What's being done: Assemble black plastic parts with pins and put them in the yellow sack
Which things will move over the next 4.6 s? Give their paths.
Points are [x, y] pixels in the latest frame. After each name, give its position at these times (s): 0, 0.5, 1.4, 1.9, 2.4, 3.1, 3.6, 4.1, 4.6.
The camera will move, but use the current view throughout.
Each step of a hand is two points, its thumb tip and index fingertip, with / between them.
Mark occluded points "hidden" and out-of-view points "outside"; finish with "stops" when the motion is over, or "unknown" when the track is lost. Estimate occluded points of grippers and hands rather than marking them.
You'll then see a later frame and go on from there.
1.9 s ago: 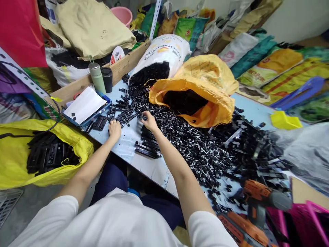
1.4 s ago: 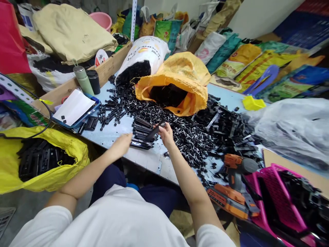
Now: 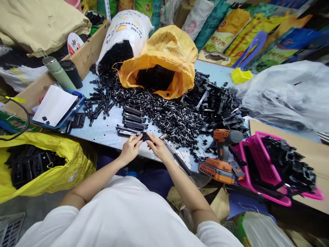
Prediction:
black plastic housing: [148, 139] [147, 135] [138, 149] [135, 144] [133, 145] [131, 146] [133, 145] [143, 145] [143, 145]
flat black plastic lever: hidden hidden hidden [192, 99] [169, 162] [171, 157] [162, 157] stops
small black plastic link: [140, 138] [142, 132] hidden hidden hidden hidden hidden [137, 150] [136, 149]
left hand: [142, 142]/[144, 135] [141, 136]/[144, 127] [136, 150]/[142, 143] [143, 145]/[144, 139] [147, 145]/[149, 140] [144, 154]/[143, 146] [147, 153]/[147, 145] [156, 125]/[158, 125] [130, 139]/[133, 137]
right hand: [147, 142]/[145, 132] [146, 139]/[146, 127] [179, 109]/[182, 105] [189, 108]/[190, 110] [154, 161]/[154, 156] [151, 154]/[153, 150] [152, 153]/[155, 151] [173, 132]/[172, 128] [170, 126]/[170, 125]

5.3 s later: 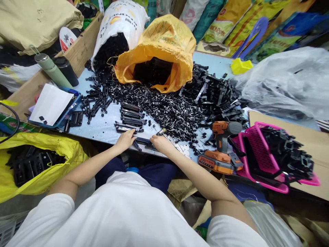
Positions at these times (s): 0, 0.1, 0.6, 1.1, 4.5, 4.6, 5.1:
orange cordless drill: [222, 146] [222, 146] [222, 146] [222, 146] hidden [129, 91] [126, 101]
flat black plastic lever: [153, 148] [153, 148] [154, 144] [142, 152] hidden hidden hidden
left hand: [135, 137]/[136, 133] [133, 136]/[135, 135] [148, 148]/[149, 138] [141, 138]/[134, 141] [143, 121]/[139, 111] [143, 121]/[138, 111] [140, 134]/[135, 121]
right hand: [155, 141]/[153, 142] [154, 142]/[153, 142] [153, 149]/[154, 141] [149, 153]/[157, 149] unknown

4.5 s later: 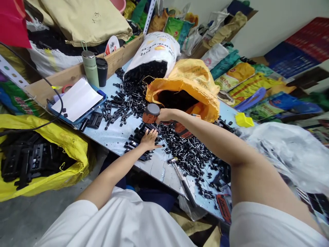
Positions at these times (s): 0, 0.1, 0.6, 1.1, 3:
orange cordless drill: hidden [167, 117] [162, 126] [155, 134] [186, 135]
left hand: [162, 145]/[158, 133] [163, 145]/[158, 133] [158, 158]/[153, 142] [158, 159]/[154, 142] [149, 160]/[149, 145]

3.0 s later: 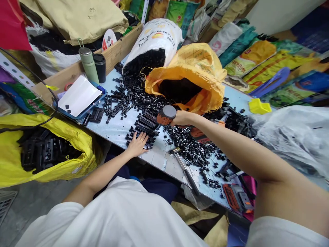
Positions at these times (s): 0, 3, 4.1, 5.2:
orange cordless drill: [182, 121] [241, 184] [239, 180] [239, 180]
bunch of assembled black plastic parts: [143, 130] [143, 130] [143, 133] [35, 148]
left hand: [149, 151]/[149, 136] [152, 149]/[151, 147] [140, 141]/[141, 145] [5, 143]/[25, 146]
right hand: [173, 127]/[172, 125] [229, 167]/[232, 169] [148, 129]/[148, 117] [32, 156]/[42, 133]

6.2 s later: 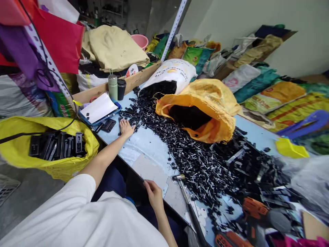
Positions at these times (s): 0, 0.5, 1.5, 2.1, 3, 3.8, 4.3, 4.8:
black plastic housing: hidden hidden hidden hidden [182, 115] [153, 166] [162, 165] [148, 173]
small black plastic link: hidden hidden hidden hidden hidden hidden [146, 136] [142, 157]
left hand: [135, 124]/[127, 119] [149, 135]/[149, 133] [153, 166]/[154, 160] [142, 114]/[138, 108] [142, 117]/[139, 115] [140, 121]/[143, 118] [145, 138]/[141, 136] [140, 160]/[144, 156]
right hand: [145, 181]/[143, 181] [160, 174]/[160, 169] outside [177, 159]/[175, 156] [183, 119]/[184, 119] [157, 174]/[157, 164] [159, 167]/[162, 159] [148, 178]/[149, 170]

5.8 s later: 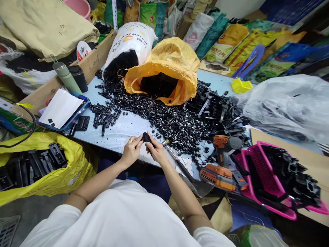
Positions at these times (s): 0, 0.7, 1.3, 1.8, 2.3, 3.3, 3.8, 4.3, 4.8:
black plastic housing: [147, 139] [149, 139] [141, 145] [137, 146] [137, 146] [140, 146] [138, 146] [140, 148] [142, 150]
flat black plastic lever: hidden hidden [188, 103] [188, 109] [155, 155] [154, 154] [154, 154] [149, 152] [152, 154]
small black plastic link: [141, 140] [145, 136] hidden hidden hidden [131, 151] [130, 151] hidden hidden
left hand: [140, 142]/[143, 135] [143, 139]/[148, 131] [141, 146]/[147, 145] [143, 149]/[145, 145] [148, 156]/[148, 146] [146, 132]/[145, 132] [131, 139]/[129, 142] [134, 147]/[135, 142] [143, 142]/[140, 145]
right hand: [148, 143]/[147, 132] [147, 145]/[148, 131] [184, 105]/[186, 104] [180, 117]/[182, 115] [152, 158]/[155, 156] [156, 143]/[155, 140] [152, 148]/[150, 150] [149, 155]/[148, 147] [151, 155]/[158, 154]

